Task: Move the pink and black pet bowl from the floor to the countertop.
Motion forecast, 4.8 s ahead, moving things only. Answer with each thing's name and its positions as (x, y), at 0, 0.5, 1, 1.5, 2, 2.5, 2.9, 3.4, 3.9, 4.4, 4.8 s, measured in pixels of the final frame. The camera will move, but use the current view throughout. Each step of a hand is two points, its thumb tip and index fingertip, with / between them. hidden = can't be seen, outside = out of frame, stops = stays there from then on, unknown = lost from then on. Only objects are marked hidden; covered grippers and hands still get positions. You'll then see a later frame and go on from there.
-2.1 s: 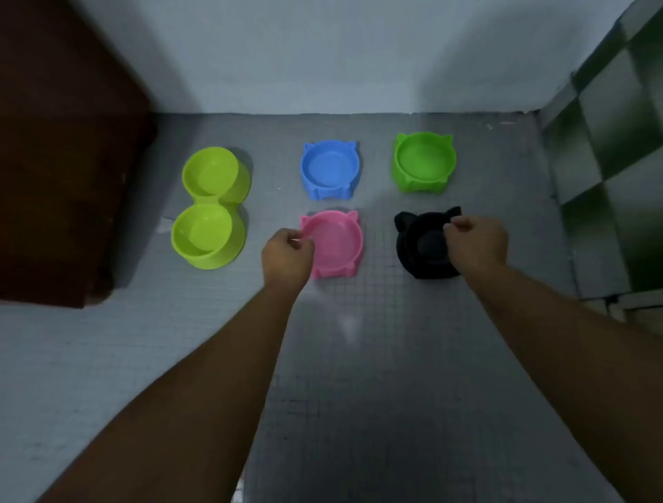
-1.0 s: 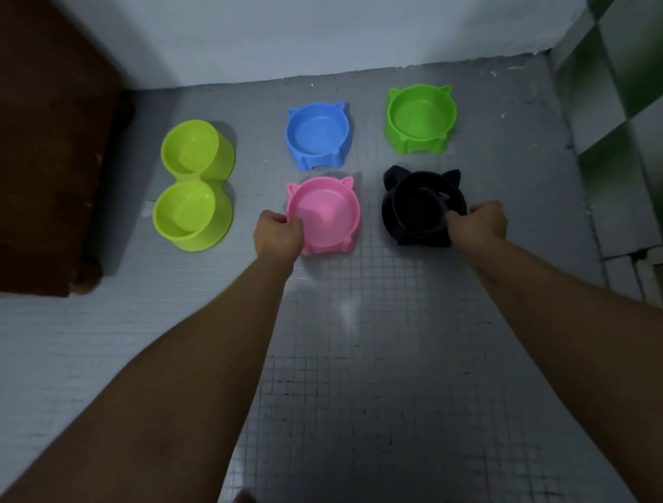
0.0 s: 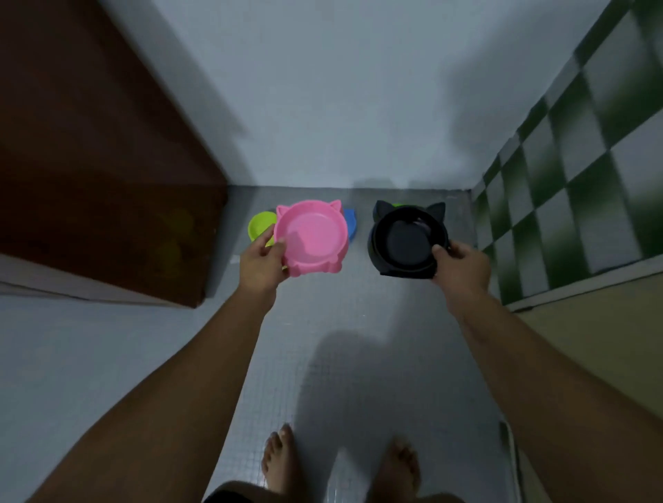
pink cat-ear pet bowl: (311, 236) (295, 162) (235, 192) (333, 399) hidden hidden hidden hidden hidden hidden hidden
black cat-ear pet bowl: (408, 241) (473, 168) (568, 221) hidden hidden hidden hidden hidden hidden hidden hidden
left hand: (283, 243)/(276, 227) (223, 166)/(222, 146) (87, 182)/(122, 149) unknown
right hand: (432, 245)/(430, 249) (550, 169)/(541, 167) outside unknown

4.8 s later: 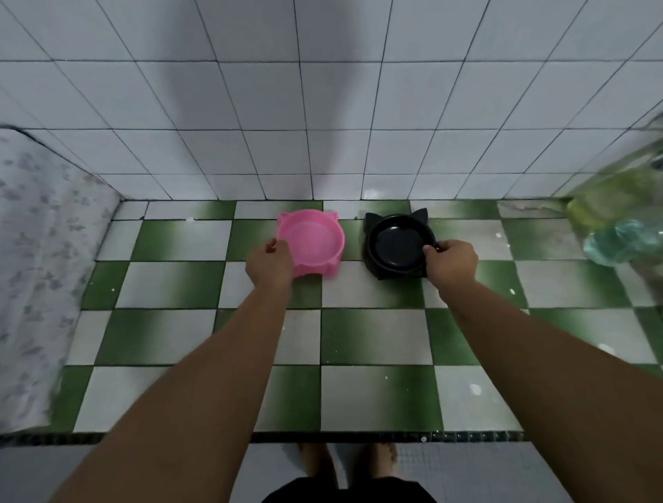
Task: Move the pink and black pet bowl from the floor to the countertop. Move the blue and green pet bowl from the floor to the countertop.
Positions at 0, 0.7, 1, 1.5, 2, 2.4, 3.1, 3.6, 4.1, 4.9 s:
left hand: (279, 244)/(275, 241) (287, 251)/(285, 247) (282, 252)/(286, 250) (280, 246)/(265, 235) (260, 266)/(257, 257) (147, 358)/(147, 346) outside outside outside outside
right hand: (428, 246)/(431, 249) (426, 251)/(430, 257) (422, 254)/(428, 259) (415, 246)/(439, 246) (368, 261)/(381, 256) (253, 327)/(267, 313) outside outside outside outside

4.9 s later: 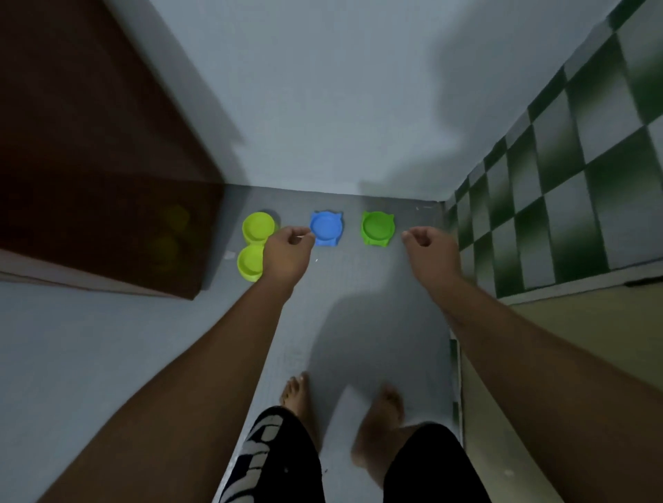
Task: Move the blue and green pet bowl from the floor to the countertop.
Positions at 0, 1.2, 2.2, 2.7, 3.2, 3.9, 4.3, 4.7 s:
blue cat-ear pet bowl: (326, 227) (326, 228) (327, 221) (311, 186) (310, 110) (362, 70) (498, 151) outside
green cat-ear pet bowl: (378, 228) (378, 228) (376, 220) (391, 182) (447, 99) (586, 74) outside outside
left hand: (310, 236)/(310, 235) (319, 229)/(311, 233) (312, 225)/(311, 222) (289, 195)/(289, 190) (265, 120)/(271, 112) (287, 56)/(300, 48) (429, 117)/(433, 118) (631, 336)/(618, 309)
right hand: (404, 232)/(406, 235) (386, 234)/(397, 236) (386, 226)/(391, 226) (409, 189)/(413, 189) (484, 123)/(490, 111) (661, 103)/(646, 108) outside outside

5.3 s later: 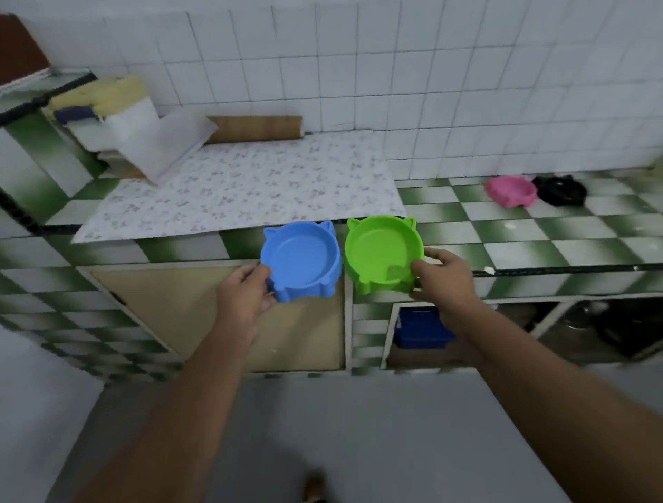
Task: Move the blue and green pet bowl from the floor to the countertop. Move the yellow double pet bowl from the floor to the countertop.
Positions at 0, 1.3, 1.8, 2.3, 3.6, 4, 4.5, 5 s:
blue cat-ear pet bowl: (300, 259) (550, 212) (555, 220) (557, 221) (553, 226) (553, 226) hidden hidden
green cat-ear pet bowl: (383, 253) (607, 221) (589, 237) (589, 234) (591, 225) (591, 225) hidden hidden
left hand: (268, 271)/(271, 270) (519, 221)/(513, 222) (528, 228)/(518, 229) (528, 230)/(516, 231) (511, 215)/(501, 214) (437, 262)/(428, 263) (294, 389)/(292, 388) (145, 497)/(141, 491)
right hand: (412, 266)/(415, 252) (649, 223)/(647, 220) (629, 231)/(621, 232) (628, 231)/(624, 230) (573, 206)/(564, 201) (486, 242)/(474, 235) (353, 321)/(341, 311) (199, 371)/(192, 369)

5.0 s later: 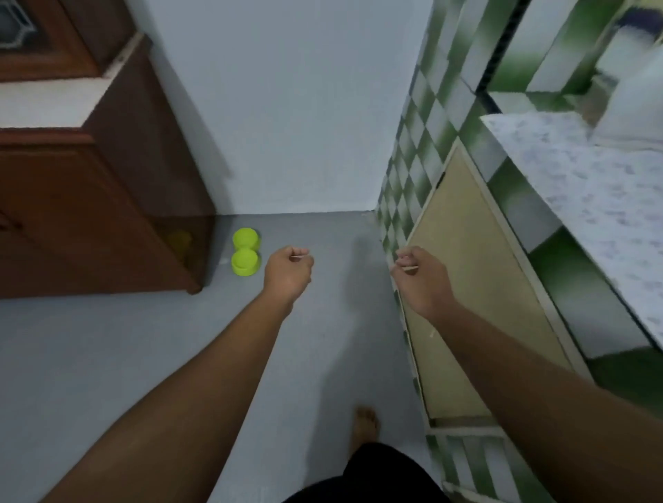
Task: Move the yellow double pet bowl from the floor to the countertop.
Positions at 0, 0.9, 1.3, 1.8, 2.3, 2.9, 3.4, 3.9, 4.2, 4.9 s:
yellow double pet bowl: (246, 251) (246, 251) (246, 251) (246, 251) (247, 250) (239, 238) (227, 192) (233, 145) (229, 134) (260, 129)
left hand: (307, 261)/(310, 257) (234, 195)/(233, 196) (238, 218)/(241, 218) (240, 260)/(242, 260) (241, 268)/(238, 276) (225, 258)/(222, 261) (199, 212)/(202, 216) (194, 159)/(193, 164) (184, 145)/(185, 147) (206, 132)/(209, 127)
right hand: (397, 267)/(398, 260) (278, 160)/(274, 158) (258, 182)/(258, 185) (251, 214)/(252, 218) (246, 229)/(249, 230) (244, 214)/(252, 220) (241, 165)/(247, 174) (257, 123)/(258, 131) (259, 112)/(260, 120) (306, 117)/(305, 122)

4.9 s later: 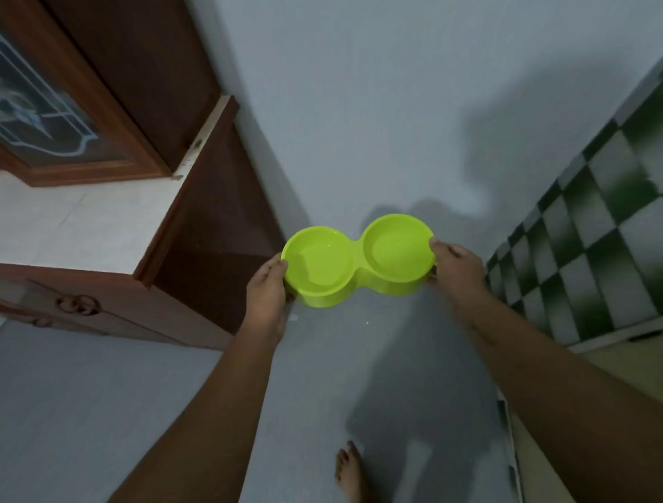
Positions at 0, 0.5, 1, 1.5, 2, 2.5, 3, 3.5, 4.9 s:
yellow double pet bowl: (358, 259) (510, 361) outside outside hidden hidden hidden hidden hidden
left hand: (284, 264)/(290, 255) (400, 330)/(410, 327) (472, 458)/(486, 466) outside unknown
right hand: (429, 240)/(427, 251) (637, 366)/(621, 373) outside unknown

